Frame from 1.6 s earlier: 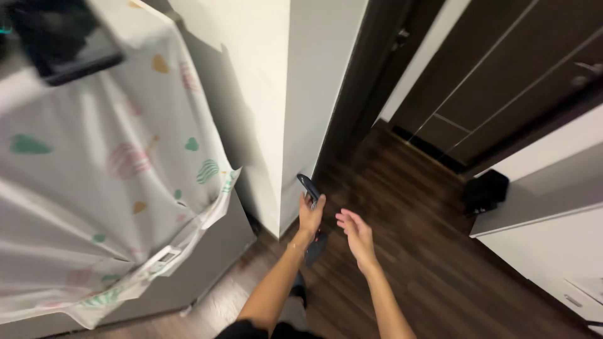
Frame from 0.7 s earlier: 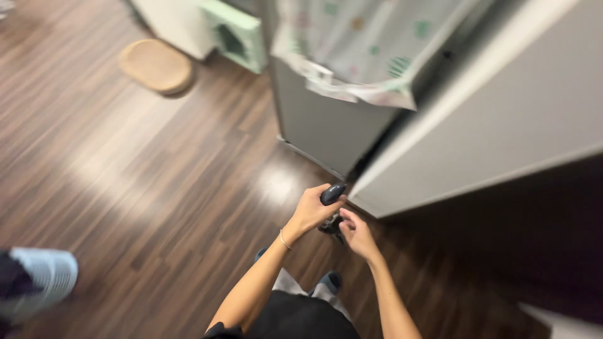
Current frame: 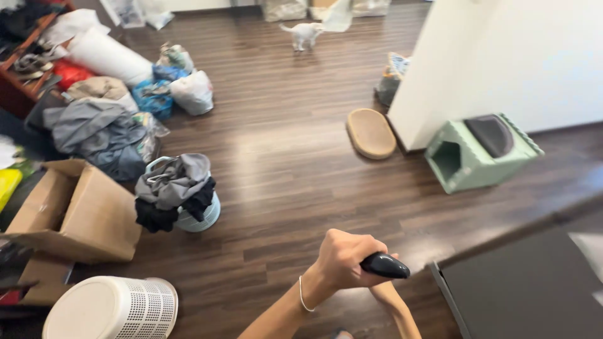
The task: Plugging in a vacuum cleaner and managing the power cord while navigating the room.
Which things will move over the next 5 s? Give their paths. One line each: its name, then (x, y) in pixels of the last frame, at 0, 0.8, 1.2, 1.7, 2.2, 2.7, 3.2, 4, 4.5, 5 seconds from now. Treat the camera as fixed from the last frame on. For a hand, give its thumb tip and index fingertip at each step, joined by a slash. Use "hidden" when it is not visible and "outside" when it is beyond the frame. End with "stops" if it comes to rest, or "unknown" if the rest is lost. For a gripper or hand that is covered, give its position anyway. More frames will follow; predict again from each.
black stick vacuum cleaner: (382, 266) (314, 107) (303, 54) (312, 12) outside outside outside outside outside outside
left hand: (401, 264)/(381, 257) (319, 72)/(310, 68) (307, 7)/(302, 4) outside outside outside outside outside outside outside
right hand: (357, 268)/(360, 257) (302, 133)/(304, 128) (304, 85)/(307, 87) (312, 35)/(312, 37) outside/(328, 2) (328, 19)/(328, 21) outside outside outside outside

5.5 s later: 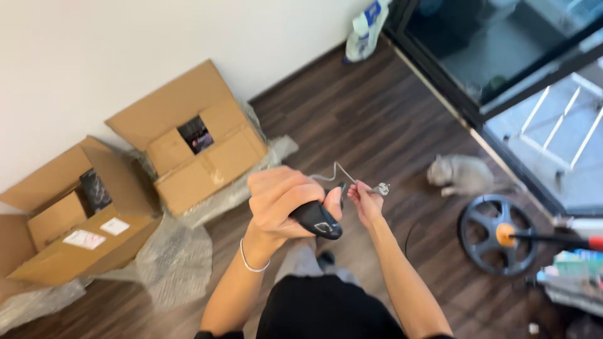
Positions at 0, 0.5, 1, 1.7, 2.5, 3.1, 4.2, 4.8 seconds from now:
black stick vacuum cleaner: (318, 220) (305, 72) (277, 31) (237, 24) (222, 24) (228, 22) outside outside
grey power cord with plug: (343, 171) (359, 71) outside (235, 33) (224, 34) (223, 24) (251, 22) (259, 68)
left hand: (332, 185)/(316, 196) (321, 52)/(305, 62) (283, 13)/(280, 36) (240, 13)/(243, 25) (225, 14)/(227, 21) (229, 7)/(235, 20) (305, 4)/(303, 2) (290, 54)/(274, 40)
right hand: (359, 187)/(354, 185) (410, 25)/(397, 52) outside outside/(210, 4) (209, 1)/(207, 9) (243, 32)/(239, 36) outside outside

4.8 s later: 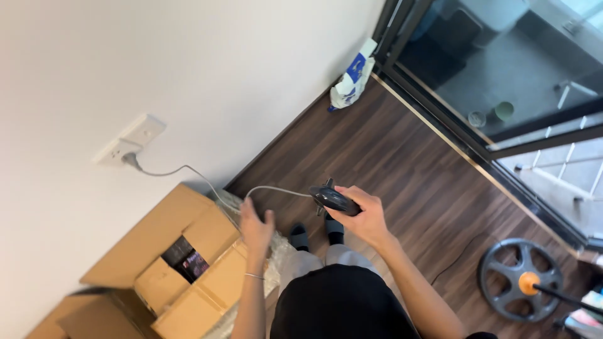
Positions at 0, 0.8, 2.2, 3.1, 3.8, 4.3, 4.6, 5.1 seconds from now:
black stick vacuum cleaner: (332, 200) (383, 260) (468, 298) (468, 300) (486, 327) outside outside (509, 338)
grey power cord with plug: (236, 205) (273, 221) (319, 220) (332, 249) (347, 265) (375, 256) (330, 217) (310, 234)
left hand: (269, 211)/(247, 198) (341, 246)/(339, 227) (394, 279)/(397, 257) (418, 310)/(419, 295) (445, 317)/(444, 319) (432, 246)/(434, 256) (354, 210)/(354, 209) (348, 269)/(349, 250)
right hand: (329, 203)/(336, 189) (390, 273)/(400, 265) (468, 306)/(482, 304) (464, 307)/(478, 304) (471, 326)/(487, 327) outside outside (503, 338)/outside

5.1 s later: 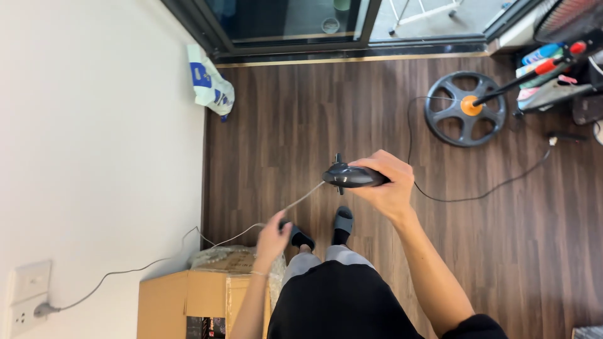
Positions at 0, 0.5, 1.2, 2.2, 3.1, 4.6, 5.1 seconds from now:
black stick vacuum cleaner: (347, 176) (319, 183) (292, 186) (281, 177) (280, 165) (269, 194) (260, 189)
grey power cord with plug: (259, 224) (272, 216) (262, 232) (252, 213) (257, 199) (238, 188) (267, 212)
left hand: (290, 224)/(282, 210) (325, 192)/(311, 171) (319, 212)/(312, 207) (294, 201)/(286, 187) (298, 194)/(278, 171) (262, 195)/(236, 193) (306, 186)/(287, 172)
right hand: (348, 179)/(354, 162) (333, 185)/(343, 166) (299, 172)/(307, 156) (283, 173)/(288, 148) (277, 169)/(284, 149) (268, 181)/(276, 161) (260, 186)/(269, 162)

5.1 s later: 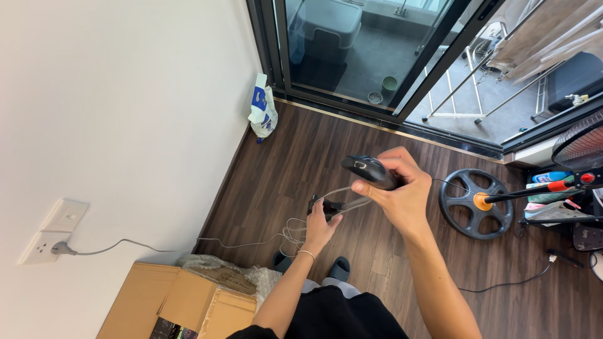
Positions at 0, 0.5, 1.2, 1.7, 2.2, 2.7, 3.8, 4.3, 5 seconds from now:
black stick vacuum cleaner: (351, 188) (343, 191) (344, 200) (361, 185) (345, 187) (345, 199) (343, 202) (342, 202) (339, 194)
grey power cord with plug: (292, 231) (301, 227) (293, 214) (298, 207) (293, 220) (297, 211) (299, 228) stops
left hand: (340, 216)/(326, 199) (320, 207)/(326, 214) (337, 171)/(340, 179) (344, 189)/(342, 180) (370, 208)/(368, 197) (297, 171)/(287, 165) unknown
right hand: (353, 186)/(365, 169) (349, 171)/(360, 163) (337, 200)/(347, 186) (360, 177)/(377, 166) (355, 178)/(371, 168) (359, 180)/(369, 170) (353, 224)/(341, 209) (349, 219)/(341, 205) (339, 243)/(336, 222)

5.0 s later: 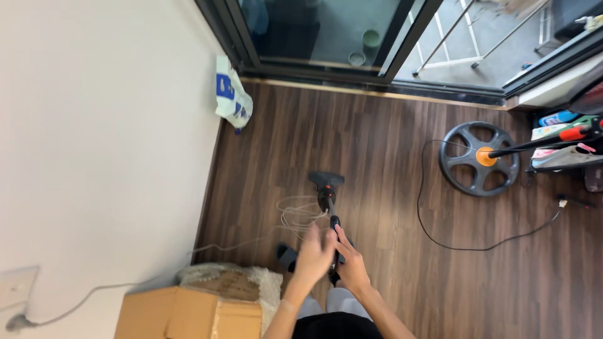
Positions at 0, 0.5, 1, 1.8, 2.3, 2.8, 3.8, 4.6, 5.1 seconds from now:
black stick vacuum cleaner: (329, 202) (327, 193) (326, 201) (328, 191) (335, 193) (342, 211) (340, 260) (339, 281) (331, 228)
grey power cord with plug: (296, 217) (296, 217) (296, 217) (296, 217) (296, 217) (303, 220) (293, 258) (294, 270) (302, 253)
left hand: (329, 235)/(319, 227) (337, 244)/(337, 244) (333, 235)/(339, 239) (341, 236)/(347, 241) (331, 218)/(319, 206) (340, 244)/(335, 244) (303, 337)/(295, 334) outside (326, 315)/(323, 304)
right hand: (336, 259)/(329, 237) (350, 229)/(347, 226) (326, 199)/(334, 194) (337, 202)/(341, 205) (351, 264)/(351, 264) (378, 297)/(371, 289) (372, 302)/(371, 296) (378, 322)/(383, 324) (368, 259)/(379, 264)

